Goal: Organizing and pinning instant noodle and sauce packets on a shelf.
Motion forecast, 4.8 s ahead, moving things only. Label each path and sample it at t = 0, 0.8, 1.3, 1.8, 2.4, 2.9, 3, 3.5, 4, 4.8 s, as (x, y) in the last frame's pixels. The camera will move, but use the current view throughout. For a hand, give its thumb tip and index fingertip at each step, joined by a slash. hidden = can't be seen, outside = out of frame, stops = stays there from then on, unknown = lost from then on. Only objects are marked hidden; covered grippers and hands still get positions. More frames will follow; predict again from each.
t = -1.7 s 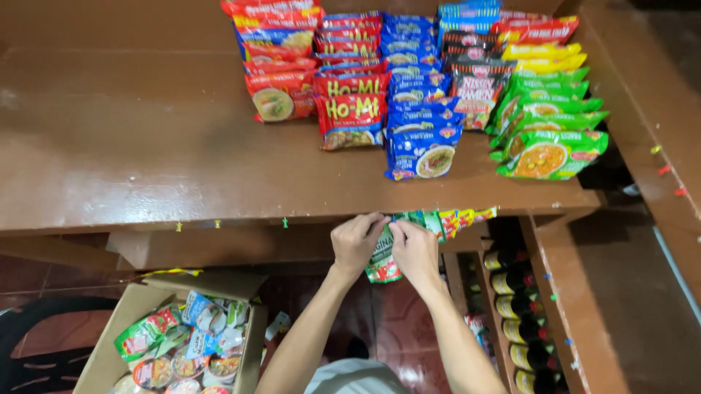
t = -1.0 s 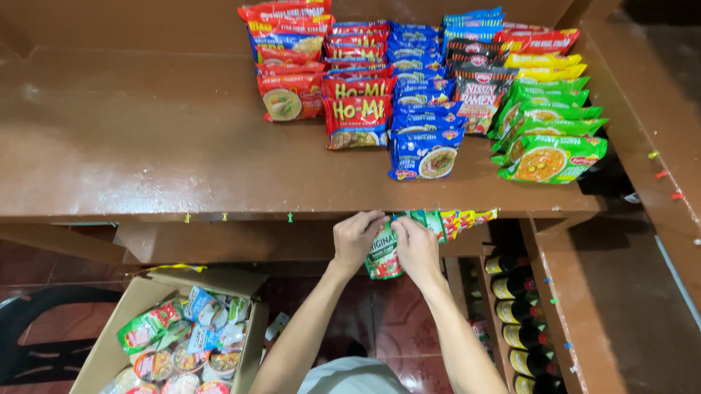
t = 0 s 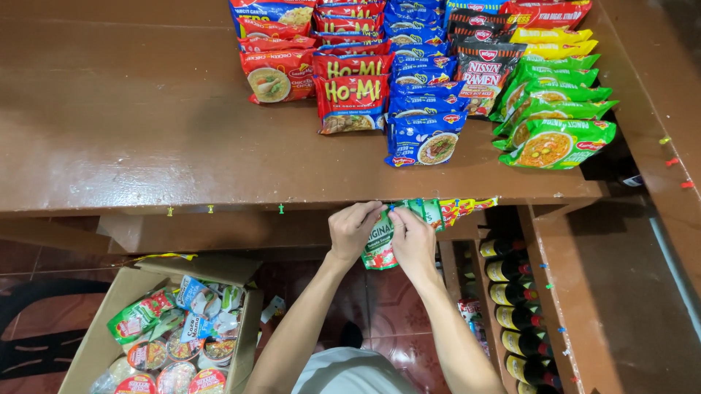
green Del Monte Original tomato sauce pouch: (379, 241) (377, 238) (377, 236) (375, 227) (376, 223) (370, 220) (370, 223) (378, 214) stops
left hand: (382, 206)/(377, 203) (381, 205)/(375, 202) (382, 202)/(373, 202) (378, 228)/(354, 211) (381, 236)/(371, 223) (382, 242)/(377, 229) (379, 244)/(374, 229) (325, 273)/(325, 262) (223, 339)/(216, 332) outside
right hand: (392, 213)/(393, 211) (392, 212)/(392, 208) (393, 206)/(393, 204) (394, 235)/(405, 233) (390, 239)/(404, 240) (397, 253)/(403, 247) (393, 269)/(398, 265) (343, 297)/(345, 289) (231, 340)/(232, 330) (166, 352)/(169, 346)

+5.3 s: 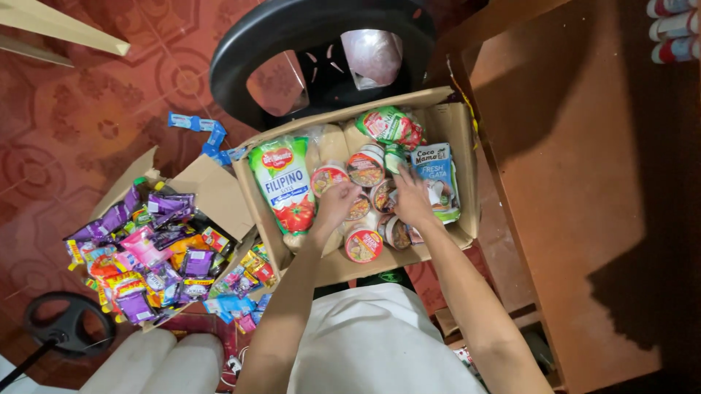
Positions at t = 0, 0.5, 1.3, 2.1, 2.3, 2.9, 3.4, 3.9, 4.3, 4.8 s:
green Del Monte pineapple tidbits pouch: (395, 162) (369, 178) (409, 222) (513, 325) (533, 346) outside outside outside stops
left hand: (359, 191)/(359, 191) (374, 198)/(367, 161) (412, 238)/(410, 217) (538, 344)/(538, 335) (566, 375)/(566, 361) outside outside outside outside outside
right hand: (400, 202)/(394, 175) (384, 191)/(378, 178) (430, 225)/(431, 214) outside outside outside outside outside outside outside

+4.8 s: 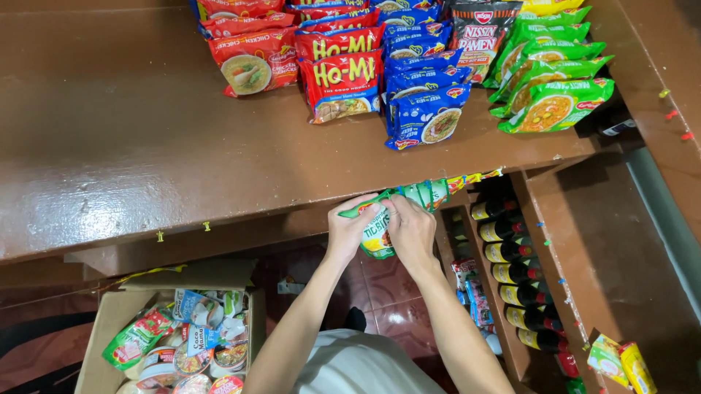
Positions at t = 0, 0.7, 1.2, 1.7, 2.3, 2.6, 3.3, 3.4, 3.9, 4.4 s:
green Del Monte pineapple tidbits pouch: (373, 228) (374, 226) (376, 226) (377, 226) (369, 223) (372, 226) (370, 209) (368, 211) (358, 210) (361, 218)
left hand: (377, 208)/(376, 195) (377, 207)/(376, 195) (377, 207)/(376, 196) (380, 207)/(378, 197) (383, 230)/(357, 208) (385, 236)/(358, 215) (388, 230)/(381, 212) (384, 230)/(379, 215) (379, 231)/(369, 216) (377, 238)/(361, 221)
right hand: (387, 200)/(391, 203) (387, 199)/(392, 202) (387, 198)/(392, 201) (387, 196)/(392, 199) (388, 199)/(388, 198) (393, 200)/(392, 198) (404, 223)/(417, 215) (401, 223)/(415, 219) (401, 229)/(415, 222) (393, 244)/(399, 240)

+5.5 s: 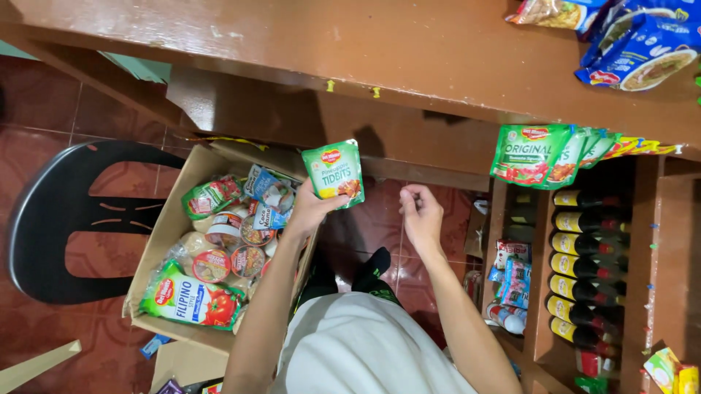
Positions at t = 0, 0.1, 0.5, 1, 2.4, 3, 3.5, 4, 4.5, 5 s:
green Del Monte pineapple tidbits pouch: (334, 174) (332, 173) (313, 173) (316, 179) (406, 188) (493, 176) (491, 162) (491, 163) (487, 153) (499, 166)
yellow pushpin: (376, 92) (376, 92) (376, 92) (376, 92) (462, 174) hidden hidden hidden hidden hidden
left hand: (348, 198)/(339, 176) (343, 198)/(336, 176) (326, 193)/(315, 175) (319, 178)/(318, 168) (422, 196)/(430, 174) (521, 167)/(523, 150) (517, 145)/(515, 130) (518, 142)/(516, 129) (505, 145)/(489, 133) (448, 168)/(435, 150)
right hand: (403, 192)/(404, 190) (405, 189)/(404, 188) (415, 189)/(415, 189) (395, 145)/(392, 145) (454, 175)/(448, 183) (554, 156)/(552, 158) (544, 134)/(546, 135) (546, 130)/(546, 132) (550, 124)/(549, 127) (488, 172)/(489, 176)

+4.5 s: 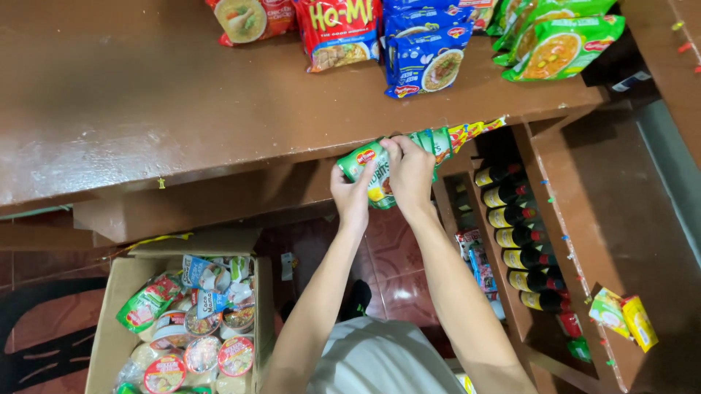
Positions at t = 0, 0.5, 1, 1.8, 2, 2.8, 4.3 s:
green Del Monte pineapple tidbits pouch: (370, 173) (386, 180) stops
blue Coco Mama Fresh Gata pouch: (205, 274) (205, 274) (205, 274) (205, 274) (205, 274) (191, 294) (157, 275)
left hand: (370, 164)/(358, 157) (339, 197)/(323, 185) (212, 340)/(202, 339) outside outside outside (116, 304)/(122, 284)
right hand: (387, 139)/(390, 141) (355, 195)/(360, 196) (222, 301)/(235, 297) outside outside (161, 334)/(162, 309) (125, 321)/(109, 296)

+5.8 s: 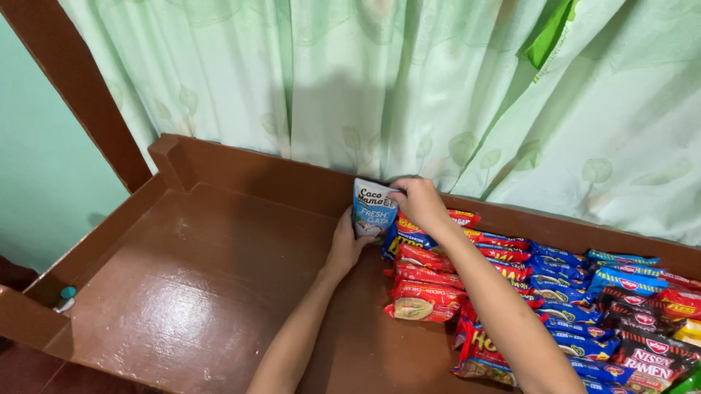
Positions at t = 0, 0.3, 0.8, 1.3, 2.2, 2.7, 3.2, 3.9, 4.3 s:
blue Coco Mama Fresh Gata pouch: (372, 210) (374, 208) (372, 209) (324, 239) stops
left hand: (372, 239)/(353, 208) (374, 238)/(353, 213) (370, 239)/(346, 211) (256, 284)/(257, 282) outside outside outside outside outside
right hand: (390, 195)/(390, 188) (390, 189)/(390, 185) (395, 185)/(391, 179) (238, 282)/(228, 276) outside outside outside outside outside

